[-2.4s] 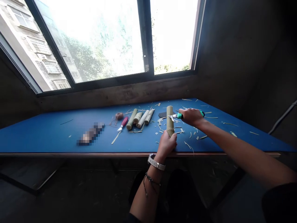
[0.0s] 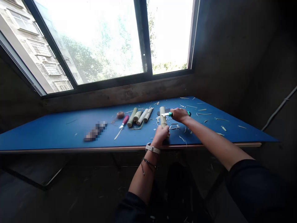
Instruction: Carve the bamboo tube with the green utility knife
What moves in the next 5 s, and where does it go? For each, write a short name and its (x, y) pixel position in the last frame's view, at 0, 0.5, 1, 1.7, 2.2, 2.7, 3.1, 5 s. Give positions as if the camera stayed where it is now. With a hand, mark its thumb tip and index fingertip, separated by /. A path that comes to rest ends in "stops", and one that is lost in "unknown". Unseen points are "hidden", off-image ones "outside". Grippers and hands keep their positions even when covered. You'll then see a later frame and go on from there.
pale green bamboo tube: (163, 119) (168, 119) (168, 118) (158, 118) (180, 126) (159, 122) (160, 118) (161, 123)
green and black utility knife: (175, 114) (197, 105) (183, 122) (171, 116) (178, 114) (185, 113) (185, 111) (180, 123)
left hand: (171, 126)/(169, 128) (174, 129)/(170, 130) (173, 130)/(170, 131) (166, 127)/(163, 128) (176, 135)/(173, 135) (166, 132)/(163, 133) (162, 127)/(158, 126) unknown
right hand: (173, 113)/(174, 113) (190, 104)/(192, 108) (180, 121)/(179, 121) (170, 116)/(169, 117) unknown

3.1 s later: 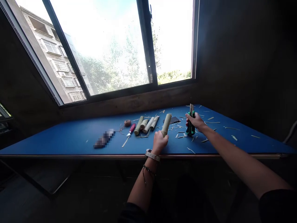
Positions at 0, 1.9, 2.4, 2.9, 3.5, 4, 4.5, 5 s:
green and black utility knife: (191, 120) (187, 132) (186, 132) (185, 135) (182, 136) (190, 139) (191, 131) (184, 136)

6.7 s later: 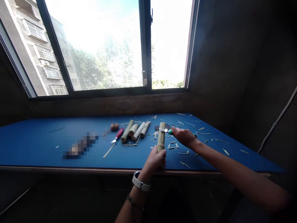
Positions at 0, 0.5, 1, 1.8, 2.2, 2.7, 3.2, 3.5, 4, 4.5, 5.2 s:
pale green bamboo tube: (161, 139) (167, 138) (164, 134) (199, 159) (160, 132) (163, 135) (162, 137) (159, 136) (154, 138) (161, 132) (154, 114)
green and black utility knife: (175, 131) (194, 112) (178, 141) (202, 111) (181, 134) (178, 138) (174, 129) (170, 125) (164, 127) (188, 119) (173, 126)
left hand: (165, 149)/(162, 150) (174, 153)/(169, 154) (169, 145)/(165, 146) (186, 169)/(178, 166) (165, 142)/(161, 144) (168, 147)/(165, 147) (170, 148)/(165, 150) (167, 144)/(163, 146) (165, 146)/(161, 150) (166, 143)/(161, 145) (158, 122)/(158, 119)
right hand: (172, 134)/(172, 135) (193, 113)/(195, 113) (175, 140)/(176, 141) (185, 117)/(189, 118) (178, 133)/(177, 133) (174, 137)/(174, 137) (171, 128)/(172, 129) (169, 124)/(168, 124) (164, 127)/(164, 126) (183, 119)/(184, 118) (167, 124)/(168, 127)

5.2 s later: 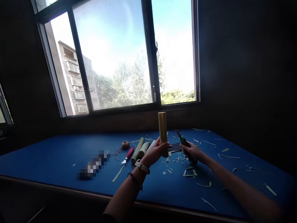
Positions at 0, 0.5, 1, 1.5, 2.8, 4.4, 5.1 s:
pale green bamboo tube: (163, 134) (161, 141) (165, 150) (166, 146) (167, 143) (173, 143) (210, 196)
green and black utility knife: (187, 147) (188, 147) (185, 148) (184, 150) (179, 150) (189, 133) hidden
left hand: (168, 143)/(168, 139) (166, 145)/(167, 141) (166, 145)/(169, 143) (170, 149)/(170, 142) (172, 155)/(169, 153) (178, 156)/(176, 154) (194, 201)/(187, 192)
right hand: (179, 144)/(181, 147) (181, 147)/(183, 151) (179, 148)/(182, 152) (178, 150)/(180, 154) (181, 151)/(174, 145) (188, 134)/(187, 133) unknown

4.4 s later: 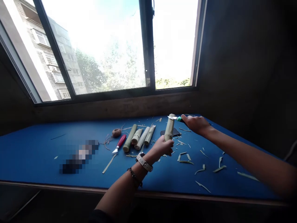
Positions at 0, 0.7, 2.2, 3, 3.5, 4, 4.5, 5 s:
pale green bamboo tube: (169, 130) (208, 184) (170, 138) (203, 175) (176, 140) (178, 142) (172, 139) (162, 133)
green and black utility knife: (185, 120) hidden (185, 148) (212, 128) (193, 148) (211, 128) (190, 146) (177, 137)
left hand: (175, 144)/(172, 142) (192, 190)/(184, 181) (173, 154)/(170, 150) (190, 185)/(185, 176) (180, 155)/(175, 153) (185, 165)/(179, 162) (176, 156)/(173, 152) (168, 145)/(165, 144)

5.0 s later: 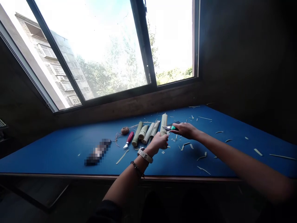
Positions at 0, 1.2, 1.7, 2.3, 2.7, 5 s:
pale green bamboo tube: (163, 126) (168, 123) stops
green and black utility knife: (178, 128) (195, 116) (183, 124) (183, 128) (179, 126) (199, 117)
right hand: (169, 129)/(174, 129) (190, 106)/(189, 114) (177, 124)/(181, 128) (176, 129)/(179, 130) (172, 128)/(176, 129) (188, 109)/(189, 115)

